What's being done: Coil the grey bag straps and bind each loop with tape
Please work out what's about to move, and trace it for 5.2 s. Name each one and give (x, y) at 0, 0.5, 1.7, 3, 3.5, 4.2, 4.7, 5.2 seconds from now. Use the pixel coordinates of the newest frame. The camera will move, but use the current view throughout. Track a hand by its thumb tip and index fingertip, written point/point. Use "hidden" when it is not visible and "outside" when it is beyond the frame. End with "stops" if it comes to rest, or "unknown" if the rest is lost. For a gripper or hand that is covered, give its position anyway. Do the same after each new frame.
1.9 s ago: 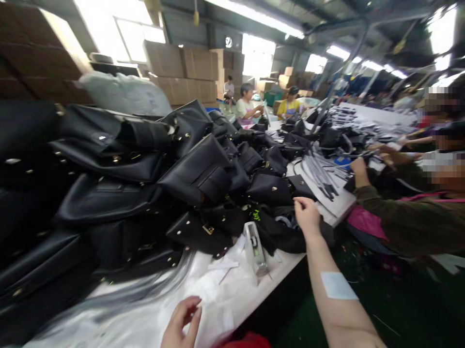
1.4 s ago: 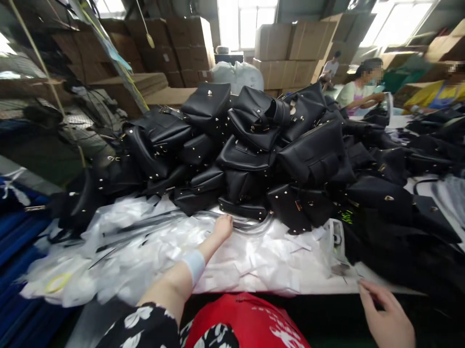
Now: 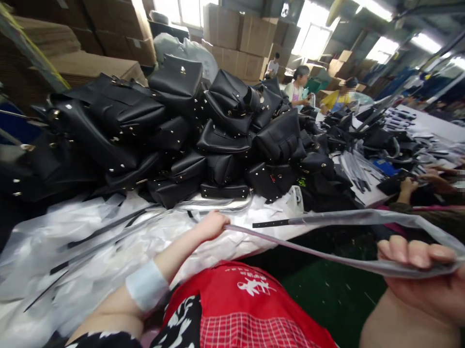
grey plastic-sleeved bag strap: (378, 268) (315, 247) (259, 223) (261, 222) (267, 223) (267, 228) (260, 207) (250, 197)
left hand: (224, 228)/(226, 233) (248, 239)/(237, 258) (255, 193)/(260, 192) (262, 204)/(267, 211) (272, 210)/(273, 234) (265, 210)/(271, 238) (263, 214)/(253, 213) (240, 180)/(255, 195)
right hand: outside/(431, 228) (373, 261)/(371, 262) (267, 247)/(262, 266) (261, 239)/(254, 251) (266, 225)/(263, 213) (273, 218)/(266, 212) (268, 225)/(263, 233) (265, 217)/(262, 216)

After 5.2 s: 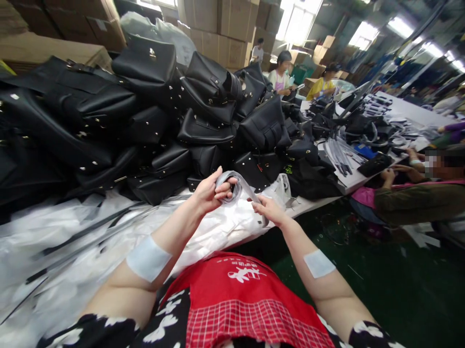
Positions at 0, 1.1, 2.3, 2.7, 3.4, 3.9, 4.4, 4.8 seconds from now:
grey plastic-sleeved bag strap: (234, 186) (238, 210) (227, 252) (226, 244) (236, 236) (231, 239) (222, 247) (221, 248)
white strip of binding tape: hidden hidden hidden hidden (264, 187) (240, 235) (226, 233) (226, 236)
left hand: (222, 169)/(237, 182) (228, 189)/(239, 208) (237, 230)/(240, 236) (231, 223)/(231, 230) (237, 217)/(238, 224) (234, 218)/(238, 225) (228, 223)/(232, 228) (227, 225)/(232, 230)
right hand: (250, 204)/(248, 203) (242, 211)/(232, 221) (229, 241)/(224, 242) (265, 214)/(264, 217) (270, 195)/(268, 197) (255, 237)/(248, 236) (232, 236)/(232, 240) (230, 234)/(234, 240)

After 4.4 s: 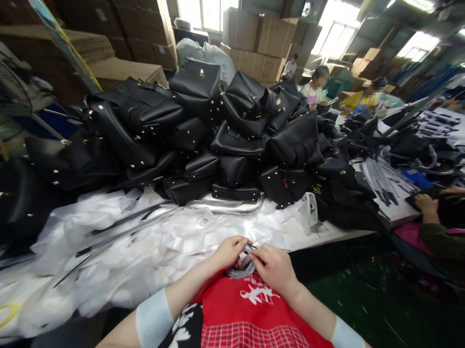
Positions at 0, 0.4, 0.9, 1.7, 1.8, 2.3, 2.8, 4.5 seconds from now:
grey plastic-sleeved bag strap: (241, 265) (240, 266) (249, 267) (250, 271) (252, 272) (252, 268) (255, 269) (306, 235)
white strip of binding tape: (247, 250) (247, 254) (253, 243) (255, 247) (257, 248) (256, 252) (256, 258) (311, 233)
left hand: (250, 240)/(252, 245) (249, 242)/(253, 248) (257, 252)/(255, 259) (255, 255)/(256, 262) (256, 255)/(257, 261) (256, 258)/(253, 255) (260, 266)/(257, 257) (310, 228)/(302, 230)
right hand: (253, 256)/(252, 259) (252, 253)/(255, 261) (255, 237)/(258, 248) (253, 247)/(253, 247) (253, 246)/(254, 247) (259, 248)/(254, 250) (259, 259)/(254, 258) (324, 228)/(325, 232)

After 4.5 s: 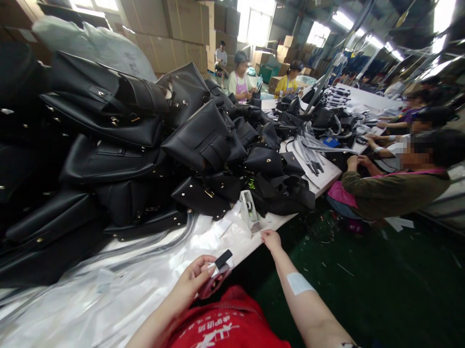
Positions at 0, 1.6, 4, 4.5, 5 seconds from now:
grey plastic-sleeved bag strap: (217, 275) (166, 310) hidden hidden hidden
grey plastic-sleeved bag strap: hidden hidden (38, 286) outside hidden
white strip of binding tape: (224, 268) (165, 323) hidden hidden hidden
left hand: (216, 266)/(217, 264) (160, 318)/(172, 302) outside unknown
right hand: (259, 232)/(261, 236) (159, 333)/(158, 319) (226, 267)/(230, 263) (151, 254)/(141, 265) (269, 347)/(263, 330)

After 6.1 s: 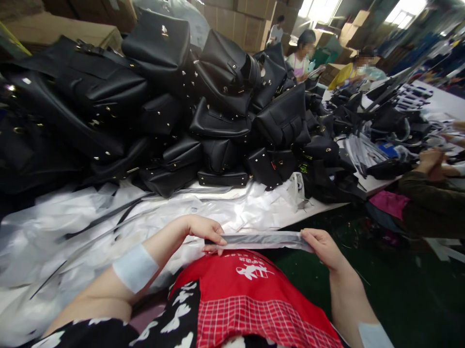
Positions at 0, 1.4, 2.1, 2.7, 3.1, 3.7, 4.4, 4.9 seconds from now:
grey plastic-sleeved bag strap: (265, 240) (298, 213) (269, 232) (253, 201) (263, 204) (249, 225) (270, 207) (264, 216)
left hand: (228, 245)/(218, 257) (247, 223)/(244, 223) (266, 214)/(259, 237) (242, 176)/(258, 180) (253, 194)/(250, 213) (251, 222)/(251, 241) (228, 204)/(221, 222) (262, 223)/(257, 229)
right hand: (302, 233)/(309, 248) (352, 216)/(340, 237) unknown

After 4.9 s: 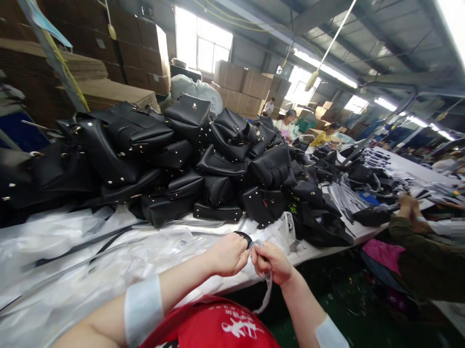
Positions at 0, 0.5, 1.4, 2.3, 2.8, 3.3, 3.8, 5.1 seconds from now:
grey plastic-sleeved bag strap: (254, 246) (244, 241) (237, 228) (248, 245) (244, 238) (240, 260) (241, 241) (245, 271)
left hand: (252, 254)/(248, 260) (248, 216)/(251, 234) (246, 216)/(249, 222) (258, 248)/(249, 266) (230, 214)/(249, 230) (245, 250)/(231, 273) (241, 224)/(243, 235) (250, 268)/(248, 265)
right hand: (255, 244)/(253, 262) (235, 255)/(230, 262) (236, 268)/(231, 278) (261, 253)/(259, 253) (244, 270)/(241, 277) (251, 255)/(252, 264) (249, 239)/(236, 244) (246, 286)/(242, 286)

